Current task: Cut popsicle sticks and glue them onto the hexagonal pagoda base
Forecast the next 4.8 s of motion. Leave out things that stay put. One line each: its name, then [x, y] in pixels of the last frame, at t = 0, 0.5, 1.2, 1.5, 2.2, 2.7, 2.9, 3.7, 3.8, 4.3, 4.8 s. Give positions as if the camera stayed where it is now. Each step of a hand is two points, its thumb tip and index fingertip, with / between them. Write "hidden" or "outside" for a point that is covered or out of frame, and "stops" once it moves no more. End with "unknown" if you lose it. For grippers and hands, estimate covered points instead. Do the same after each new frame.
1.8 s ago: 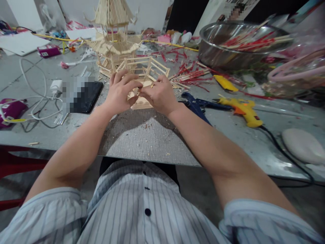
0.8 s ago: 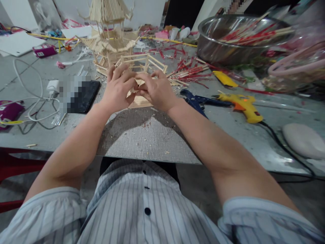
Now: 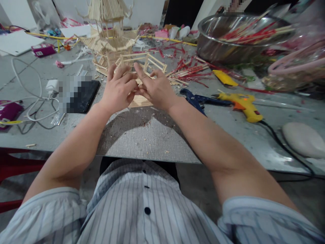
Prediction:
thin wooden stick: [137, 89] [141, 89] [139, 91] [139, 91] [139, 91] [142, 92] [143, 92] [142, 92] [142, 92] [144, 92] [146, 92]
left hand: [135, 92]/[136, 92] [131, 90]/[130, 94] [130, 92]/[132, 94] [130, 93]/[130, 94] [132, 93]/[129, 93] [138, 93]/[132, 95] [137, 92]/[131, 95] [137, 92]/[130, 96] [136, 91]/[130, 96] [137, 91]/[130, 95] [135, 92]/[135, 93]
right hand: [133, 88]/[130, 71] [143, 94]/[143, 90] [143, 92]/[143, 93] [142, 93]/[143, 93] [142, 93]/[143, 93] [143, 96]/[145, 94] [145, 95]/[146, 95] [144, 94]/[145, 94] [144, 94]/[145, 94] [149, 94]/[148, 79] [162, 91]/[161, 92]

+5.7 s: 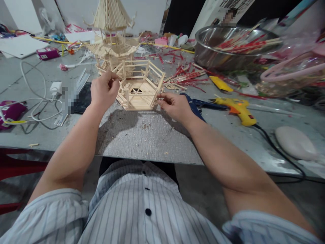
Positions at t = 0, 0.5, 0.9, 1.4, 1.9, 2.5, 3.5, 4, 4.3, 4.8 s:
thin wooden stick: [142, 95] [143, 95] [143, 95] [142, 95] [146, 95] [147, 96] [148, 92] [152, 98] [152, 101] [152, 104]
blue ratchet cutter: [197, 105] [197, 105] [197, 105] [197, 105] [197, 105] [197, 105] [197, 105] [197, 105] [198, 104] [231, 73]
left hand: [113, 80]/[118, 81] [116, 83]/[119, 83] [116, 79]/[116, 80] [122, 82]/[123, 79] [142, 98]/[143, 94] [141, 96]/[141, 96] [143, 94]/[139, 96] [145, 99]/[146, 99] [146, 101]/[144, 103] [151, 105]/[149, 104]
right hand: [157, 102]/[154, 99] [157, 103]/[153, 99] [157, 100]/[153, 99] [158, 101]/[154, 99] [158, 101]/[153, 100] [155, 100]/[152, 100] [156, 99]/[154, 96] [181, 113]/[197, 108] [187, 118]/[201, 116] [200, 96]/[209, 98]

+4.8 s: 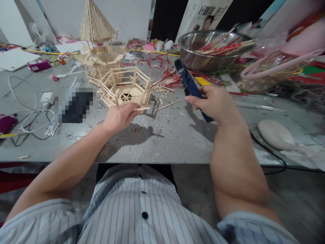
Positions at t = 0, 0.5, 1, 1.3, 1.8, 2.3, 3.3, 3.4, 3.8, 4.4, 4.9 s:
thin wooden stick: [140, 109] [148, 117] [156, 126] [139, 103] [138, 104] [138, 104] [139, 105] [139, 105] [137, 106] [139, 107] [141, 103]
blue ratchet cutter: [189, 83] hidden hidden [164, 95] [153, 106] [153, 107] [153, 107] [153, 107] [153, 107] [155, 107] [157, 104]
left hand: [138, 110]/[138, 109] [147, 120]/[146, 123] [153, 126]/[153, 129] [139, 107]/[136, 112] [139, 108]/[137, 112] [138, 108]/[134, 114] [139, 109]/[139, 112] [139, 108]/[139, 112] [140, 108]/[138, 113] [142, 109]/[139, 115] [139, 108]/[142, 107]
right hand: [183, 99]/[192, 100] [191, 112]/[186, 111] [171, 120]/[162, 106] [165, 113]/[164, 96] [158, 117]/[155, 100] [159, 119]/[155, 102] [159, 120]/[156, 101] [159, 119]/[156, 102] [158, 119]/[156, 102] [159, 118]/[157, 108] [161, 115]/[161, 98]

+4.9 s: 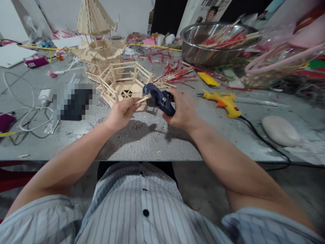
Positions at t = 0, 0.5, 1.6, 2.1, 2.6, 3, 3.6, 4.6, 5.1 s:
left hand: [140, 104]/[143, 104] [141, 106]/[141, 111] [141, 106]/[136, 114] [140, 106]/[135, 115] [140, 106]/[136, 114] [141, 106]/[136, 115] [141, 106]/[135, 114] [141, 106]/[139, 111] [140, 106]/[135, 114]
right hand: [162, 112]/[162, 94] [162, 113]/[160, 96] [162, 113]/[160, 96] [162, 113]/[160, 97] [159, 113]/[158, 98] [161, 115]/[158, 98] [161, 115]/[159, 102] [162, 115]/[158, 97] [162, 115]/[158, 98]

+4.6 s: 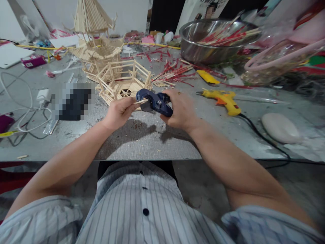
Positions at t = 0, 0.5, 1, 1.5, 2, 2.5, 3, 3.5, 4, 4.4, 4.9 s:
thin wooden stick: [140, 102] [140, 102] [137, 104] [135, 94] [134, 96] [133, 95] [132, 96] [129, 97] [128, 97] [130, 97] [131, 96]
blue ratchet cutter: [156, 102] [156, 102] [156, 102] [182, 77] [172, 93] [168, 98] [179, 99] stops
left hand: [139, 105]/[138, 110] [139, 105]/[133, 113] [140, 105]/[134, 113] [132, 99]/[133, 98] [132, 97]/[128, 99] [130, 95]/[128, 97] [131, 98]/[129, 96] [121, 101]/[120, 95] [121, 99]/[120, 96] [125, 99]/[122, 98] [124, 97]/[121, 99]
right hand: [161, 114]/[157, 96] [161, 114]/[157, 97] [161, 113]/[157, 100] [172, 94]/[187, 81] [166, 104]/[180, 95] [164, 100]/[171, 90] [132, 96]/[132, 99] [136, 95]/[131, 98] [137, 95]/[133, 99] [136, 95]/[129, 97] [137, 100]/[133, 94]

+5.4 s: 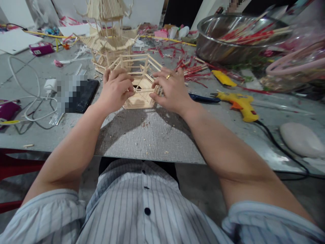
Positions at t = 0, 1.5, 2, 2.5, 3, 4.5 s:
left hand: [133, 92]/[130, 94] [134, 92]/[131, 94] [129, 98]/[133, 81] [129, 93]/[127, 92] stops

